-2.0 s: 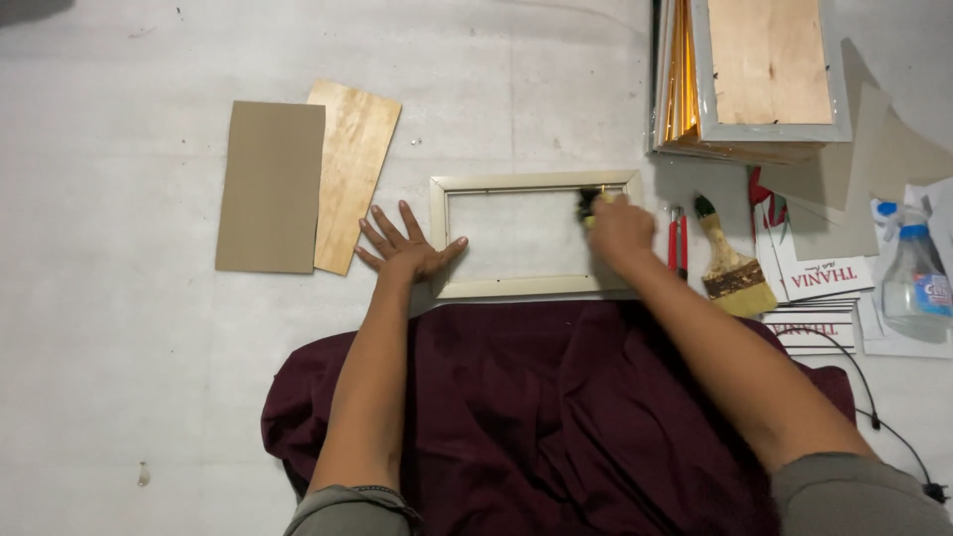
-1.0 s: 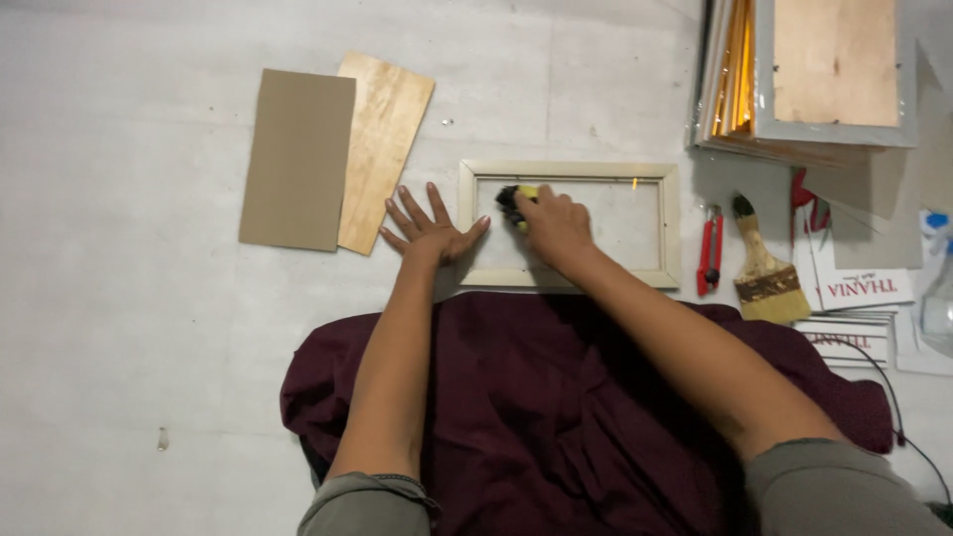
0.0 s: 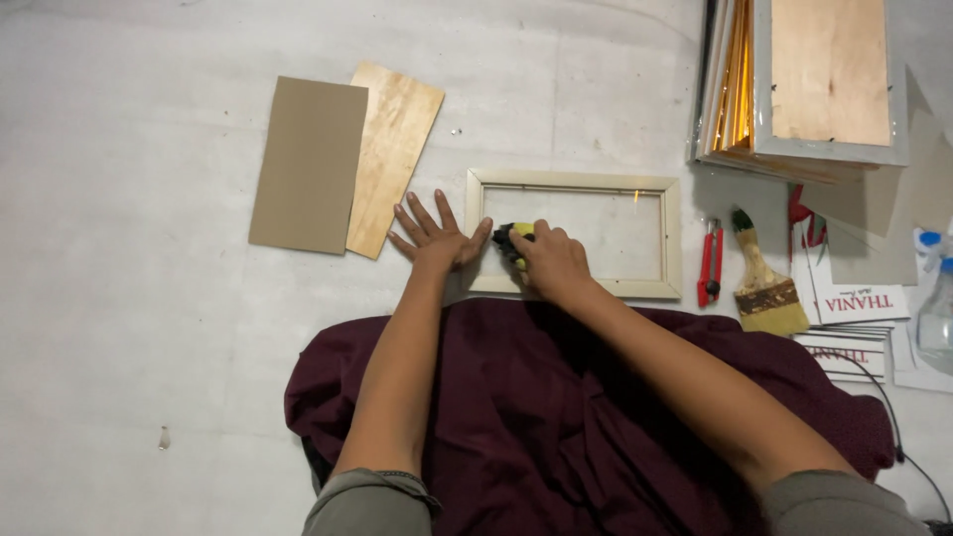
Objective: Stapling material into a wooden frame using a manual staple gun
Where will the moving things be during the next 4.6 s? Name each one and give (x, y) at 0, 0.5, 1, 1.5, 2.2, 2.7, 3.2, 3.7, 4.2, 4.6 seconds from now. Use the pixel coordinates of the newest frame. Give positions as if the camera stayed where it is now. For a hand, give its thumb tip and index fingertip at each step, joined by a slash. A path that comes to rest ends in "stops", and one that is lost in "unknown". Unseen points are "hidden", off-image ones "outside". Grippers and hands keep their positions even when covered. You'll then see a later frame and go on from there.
yellow and black cloth: (514, 244) (501, 210) (622, 221) (618, 213) (505, 210) (636, 224) (503, 232) (502, 212) (631, 220) (522, 226)
left hand: (486, 217)/(436, 194) (486, 212)/(438, 196) (486, 209)/(433, 194) (488, 220)/(433, 194) (504, 254)/(436, 194) stops
right hand: (524, 269)/(514, 235) (515, 223)/(505, 204) (629, 244)/(624, 217) (618, 239)/(626, 214) (519, 228)/(514, 212) (640, 249)/(638, 224) (517, 248)/(510, 228) (514, 227)/(510, 210) (640, 242)/(635, 220) (534, 246)/(530, 223)

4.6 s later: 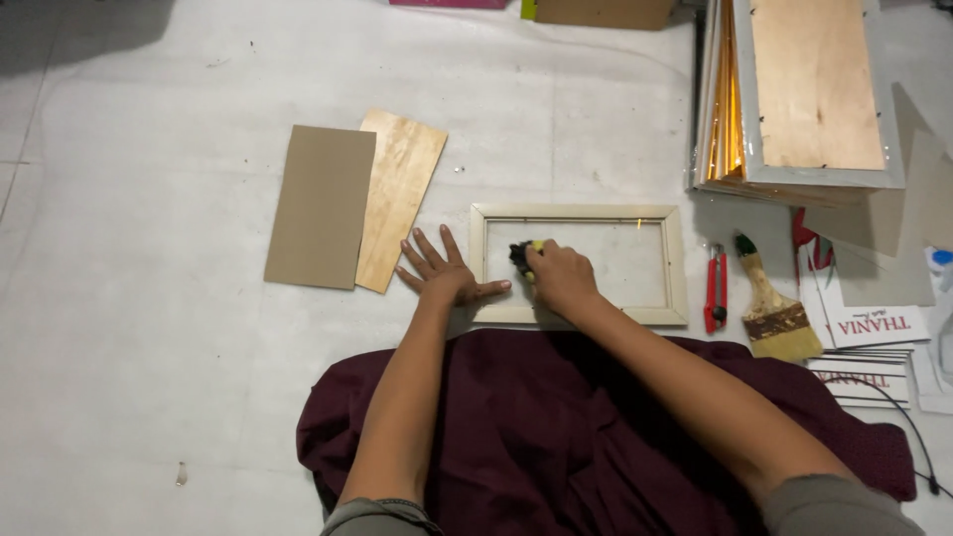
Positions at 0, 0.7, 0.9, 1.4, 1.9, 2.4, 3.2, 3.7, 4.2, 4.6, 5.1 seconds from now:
yellow and black cloth: (526, 256) (505, 253) (532, 279) (595, 274) (518, 269) (511, 248) (519, 235) (606, 230) (520, 247) (583, 249) (637, 251)
left hand: (509, 284)/(442, 230) (505, 283)/(443, 227) (509, 283)/(443, 227) (510, 280)/(441, 226) (509, 283)/(442, 229) (511, 284)/(445, 229) (507, 282)/(442, 225) (509, 279)/(441, 227) (493, 243)/(442, 226) (495, 249)/(441, 227) (499, 256)/(440, 228)
right hand: (538, 275)/(534, 253) (521, 263)/(514, 249) (547, 296)/(532, 274) (604, 297)/(596, 271) (538, 291)/(526, 263) (525, 262)/(514, 242) (525, 256)/(531, 247) (608, 251)/(614, 237) (515, 275)/(520, 266) (585, 276)/(587, 258) (632, 274)/(646, 252)

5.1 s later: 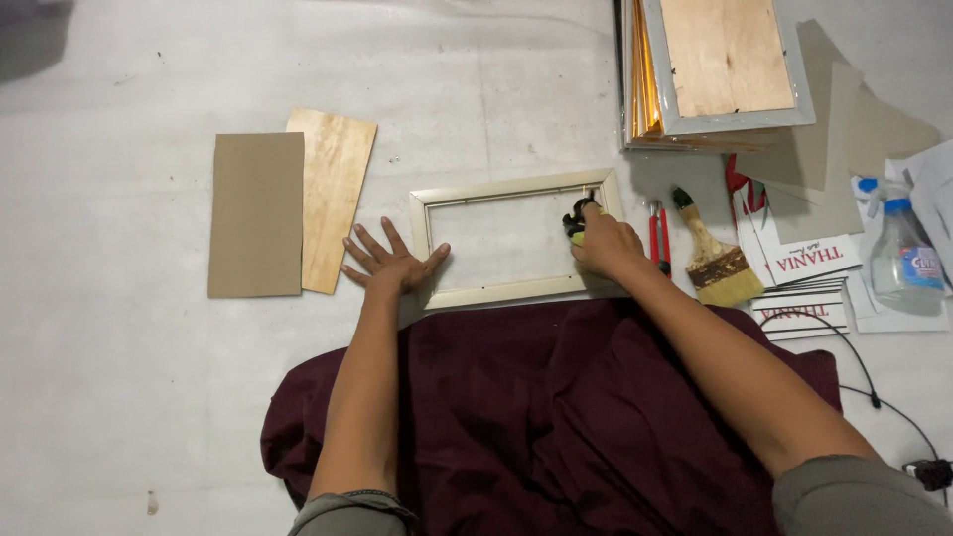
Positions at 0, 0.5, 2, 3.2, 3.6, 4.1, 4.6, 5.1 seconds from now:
yellow and black cloth: (579, 220) (485, 240) (460, 216) (503, 226) (566, 257) (567, 238) (559, 211) (444, 217)
right hand: (576, 244)/(589, 221) (479, 271)/(492, 238) (462, 239)/(463, 212) (509, 245)/(503, 223) (577, 275)/(569, 258) (574, 250)/(570, 241) (555, 227)/(562, 214) (455, 238)/(447, 223)

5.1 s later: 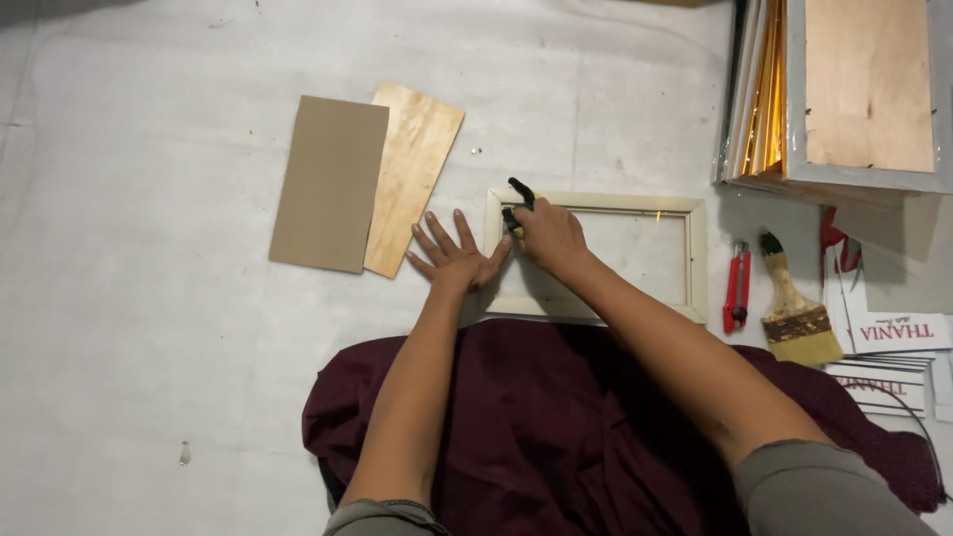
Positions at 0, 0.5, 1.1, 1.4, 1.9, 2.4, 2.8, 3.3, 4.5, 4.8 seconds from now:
yellow and black cloth: (518, 213) (673, 258) (678, 263) (690, 251) (685, 240) (683, 240) (680, 242) (662, 247) (567, 262) (650, 258)
left hand: (504, 235)/(455, 215) (516, 243)/(460, 212) (518, 244)/(454, 210) (512, 242)/(447, 208) (540, 225)/(477, 169) (499, 264)/(441, 212) (419, 245)/(371, 218) (526, 217)/(487, 176) (483, 249)/(466, 231) (487, 243)/(466, 231)
right hand: (526, 236)/(521, 220) (675, 283)/(684, 270) (674, 287)/(695, 247) (687, 267)/(709, 228) (683, 268)/(694, 243) (680, 272)/(693, 246) (678, 273)/(691, 243) (666, 279)/(678, 252) (572, 288)/(572, 263) (647, 277)/(657, 260)

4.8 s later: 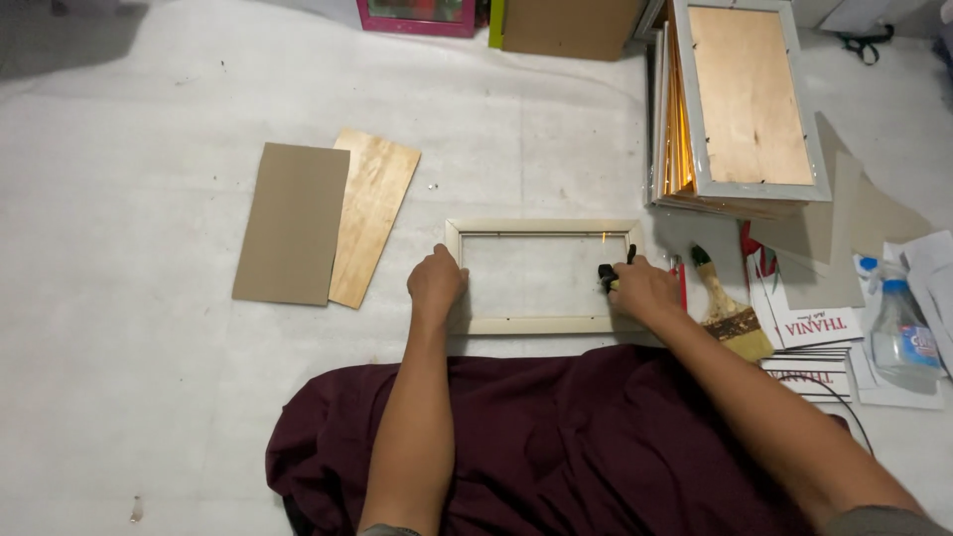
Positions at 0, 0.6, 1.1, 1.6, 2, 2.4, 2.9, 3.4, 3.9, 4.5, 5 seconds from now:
yellow and black cloth: (612, 275) (487, 285) (612, 259) (476, 254) (596, 268) (619, 264) (596, 262) (571, 283) (575, 269) (602, 251) (590, 270)
left hand: (462, 272)/(441, 263) (457, 272)/(437, 259) (464, 268)/(444, 255) (460, 268)/(448, 257) (464, 268)/(442, 257) (565, 267)/(539, 251) (597, 281)/(568, 247) (575, 294)/(577, 287) (592, 293)/(569, 250) (597, 244)/(591, 239) (579, 274)/(575, 260)
right hand: (611, 293)/(618, 277) (496, 308)/(494, 292) (612, 274)/(617, 263) (483, 272)/(485, 259) (604, 279)/(603, 270) (616, 277)/(636, 229) (589, 296)/(606, 240) (592, 278)/(596, 249) (581, 279)/(583, 267) (688, 213)/(686, 203) (705, 205)/(697, 198)

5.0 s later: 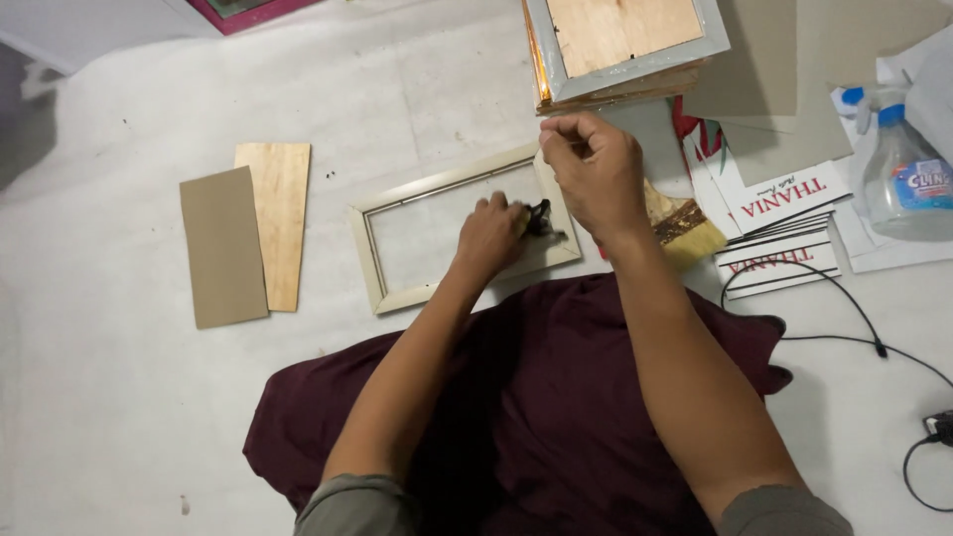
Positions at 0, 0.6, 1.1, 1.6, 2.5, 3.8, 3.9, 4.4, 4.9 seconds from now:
yellow and black cloth: (535, 219) (493, 186) (388, 225) (470, 200) (398, 247) (404, 234) (404, 224) (400, 223) (420, 267)
left hand: (523, 228)/(516, 213) (482, 205)/(472, 191) (382, 244)/(376, 242) (478, 218)/(465, 209) (398, 262)/(391, 260) (399, 241)/(393, 238) (395, 231)/(388, 228) (393, 230)/(387, 228) (406, 271)/(404, 263)
right hand: (550, 140)/(544, 132) (543, 147)/(538, 139) (531, 160)/(530, 153) (522, 158)/(524, 152) (523, 160)/(522, 156) (496, 196)/(497, 187) (490, 199)/(493, 189) (489, 204)/(495, 193) (493, 224)/(500, 205)

